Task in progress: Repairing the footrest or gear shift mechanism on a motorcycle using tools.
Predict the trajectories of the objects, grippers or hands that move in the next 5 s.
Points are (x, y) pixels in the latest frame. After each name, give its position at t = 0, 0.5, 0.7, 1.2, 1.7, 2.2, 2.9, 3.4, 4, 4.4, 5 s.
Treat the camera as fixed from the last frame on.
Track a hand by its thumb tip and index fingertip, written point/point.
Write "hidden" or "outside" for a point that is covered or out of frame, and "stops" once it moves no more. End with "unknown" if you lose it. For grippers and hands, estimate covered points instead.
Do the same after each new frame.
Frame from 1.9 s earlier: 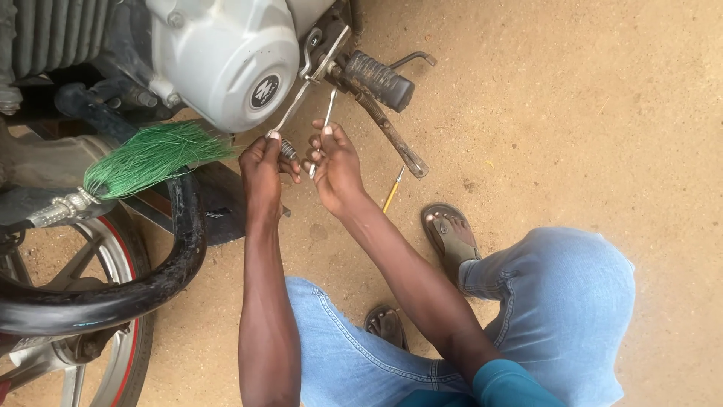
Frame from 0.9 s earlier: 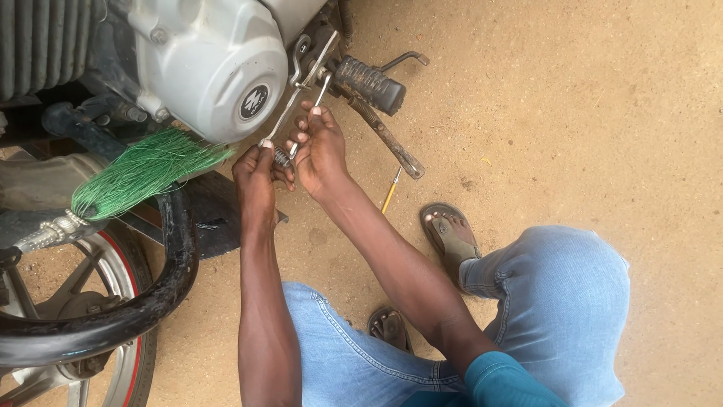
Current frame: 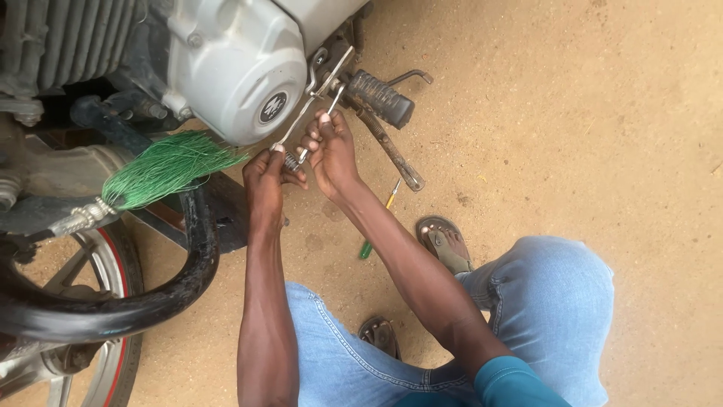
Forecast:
small silver wrench: (323, 122) (330, 116) (329, 116) (326, 134) (322, 128) (315, 120) (321, 117) (336, 122) (331, 151) (330, 132) (319, 111)
right hand: (324, 113)/(318, 113) (326, 114)/(321, 106) (325, 117)/(318, 117) (326, 130)/(316, 131) (324, 120)/(312, 119) (323, 110)/(311, 107) (326, 110)/(314, 107) (325, 117)/(321, 107) (330, 145)/(324, 149) (334, 124)/(323, 125) (323, 99)/(310, 98)

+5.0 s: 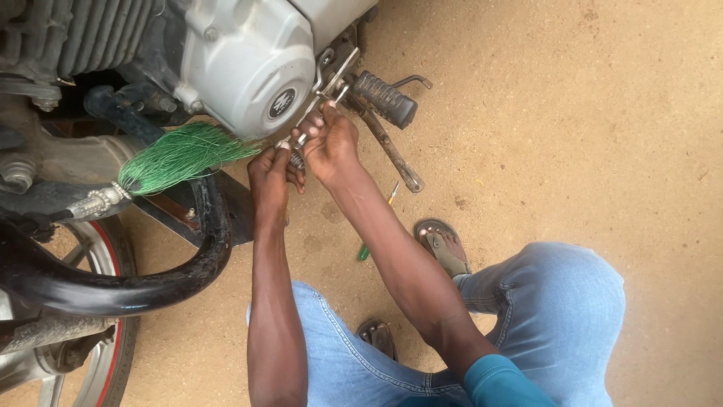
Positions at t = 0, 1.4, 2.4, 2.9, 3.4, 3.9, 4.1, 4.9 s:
small silver wrench: (323, 115) (328, 135) (327, 110) (323, 110) (326, 115) (326, 115) (322, 115) (336, 110)
left hand: (285, 148)/(298, 152) (279, 141)/(292, 151) (283, 139)/(297, 148) (282, 141)/(296, 149) (281, 143)/(292, 148) (282, 144)/(291, 147) (283, 139)/(293, 145) (288, 147)/(285, 141)
right hand: (327, 104)/(315, 102) (326, 130)/(320, 135) (338, 95)/(328, 100) (328, 98)/(320, 100) (330, 101)/(317, 107) (322, 107)/(310, 110) (318, 106)/(305, 106) (323, 112)/(331, 102)

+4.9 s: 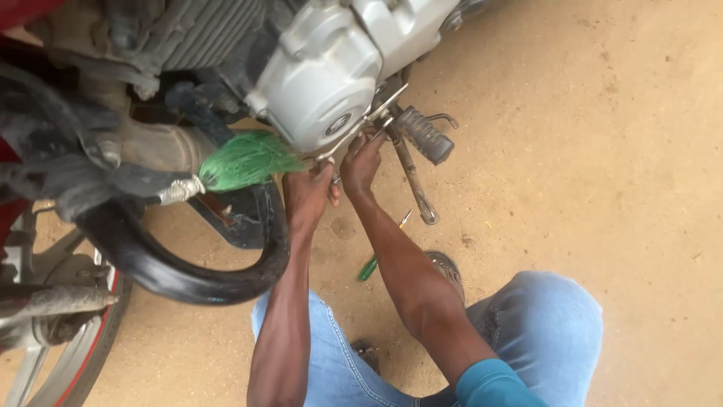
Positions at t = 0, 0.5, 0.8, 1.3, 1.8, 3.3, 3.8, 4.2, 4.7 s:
small silver wrench: (374, 136) (372, 157) (381, 146) (373, 140) (366, 136) (382, 130) (380, 129) (376, 130) (379, 137)
left hand: (331, 165)/(328, 158) (330, 156)/(336, 165) (330, 154)/(334, 164) (331, 157)/(337, 166) (331, 153)/(339, 162) (347, 167)/(346, 160) (346, 164)/(340, 163) stops
right hand: (362, 136)/(370, 128) (365, 154)/(365, 152) (383, 144)/(369, 152) (384, 128)/(367, 134) (378, 123)/(361, 134) (374, 126)/(360, 135) (373, 128)/(364, 138) (372, 131)/(362, 135) (369, 139)/(366, 136)

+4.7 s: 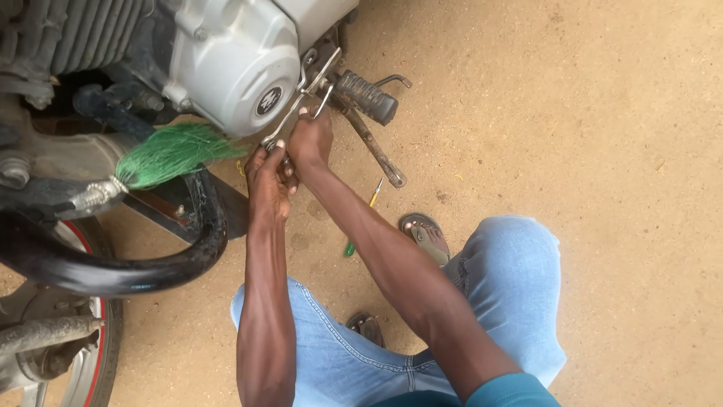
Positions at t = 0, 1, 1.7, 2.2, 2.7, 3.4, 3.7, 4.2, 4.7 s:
small silver wrench: (317, 112) (320, 115) (316, 114) (308, 123) (305, 126) (309, 119) (305, 110) (317, 100) (307, 108)
left hand: (283, 145)/(283, 148) (279, 153)/(282, 158) (276, 142)/(278, 145) (277, 142)/(280, 144) (278, 142)/(283, 144) (279, 143)/(281, 148) (279, 140)/(282, 146) (284, 142)/(284, 145) (265, 148)/(260, 139)
right hand: (305, 116)/(305, 114) (306, 114)/(310, 106) (318, 114)/(302, 133) (317, 114)/(292, 122) (308, 115)/(297, 116) (311, 111)/(298, 112) (305, 107)/(294, 103) (303, 106)/(307, 100) (293, 104)/(301, 99)

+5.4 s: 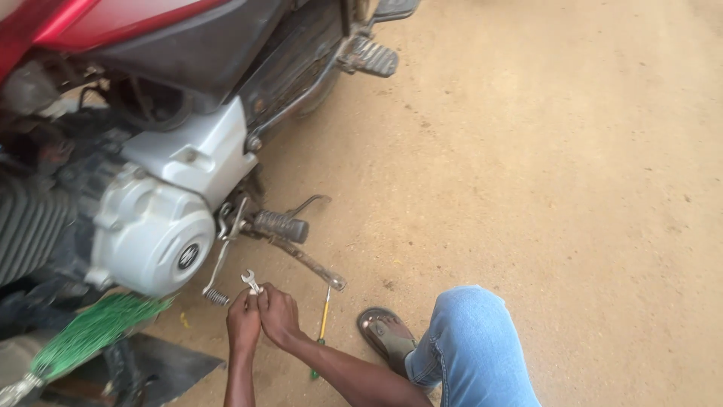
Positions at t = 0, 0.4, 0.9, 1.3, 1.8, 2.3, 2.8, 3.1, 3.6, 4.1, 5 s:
small silver wrench: (254, 287) (263, 287) (254, 265) (249, 260) (252, 257) (260, 260) (264, 261) (265, 252) (272, 247) (275, 243) (261, 250)
left hand: (249, 290)/(250, 290) (254, 288)/(260, 281) (245, 298)/(241, 285) (235, 288)/(232, 276) (235, 289)/(234, 279) (226, 298)/(230, 294) (238, 291)/(238, 290) (240, 280)/(240, 275) (241, 284)/(244, 283) stops
right hand: (261, 290)/(260, 292) (265, 301)/(259, 301) (254, 272)/(245, 266) (248, 261)/(240, 259) (250, 259)/(240, 258) (254, 260)/(252, 259) (254, 266)/(251, 258) (252, 263)/(253, 254) (264, 256)/(266, 251) (267, 251)/(266, 247) (262, 253)/(251, 262)

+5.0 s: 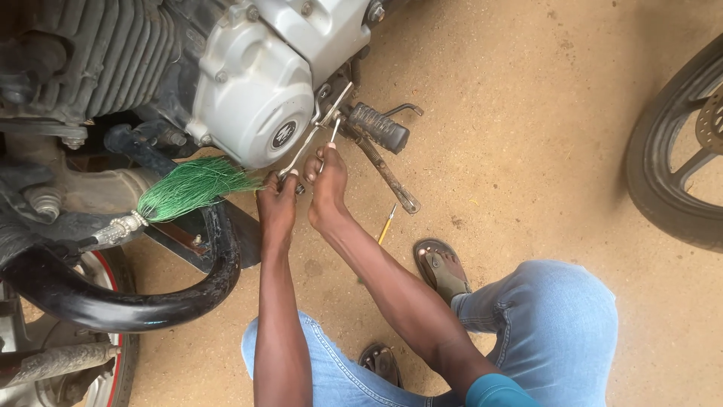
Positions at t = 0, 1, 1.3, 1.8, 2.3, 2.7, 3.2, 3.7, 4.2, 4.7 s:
small silver wrench: (330, 145) (330, 142) (329, 143) (328, 147) (333, 152) (335, 143) (339, 173) (331, 175) (323, 156) (315, 150)
left hand: (294, 175)/(298, 175) (292, 173)/(296, 176) (292, 175)/(295, 175) (292, 178)/(294, 179) (289, 179)/(292, 184) (289, 175)/(283, 162) (301, 176)/(290, 174) (296, 185)/(283, 176) (293, 191)/(279, 177) (293, 185)/(277, 173)
right hand: (330, 148)/(316, 155) (322, 141)/(310, 144) (316, 147)/(314, 149) (319, 148)/(323, 138) (326, 149)/(321, 143) (333, 148)/(319, 154) (337, 176)/(325, 181) (332, 179)/(314, 179) (322, 164)/(307, 162) (311, 153)/(302, 156)

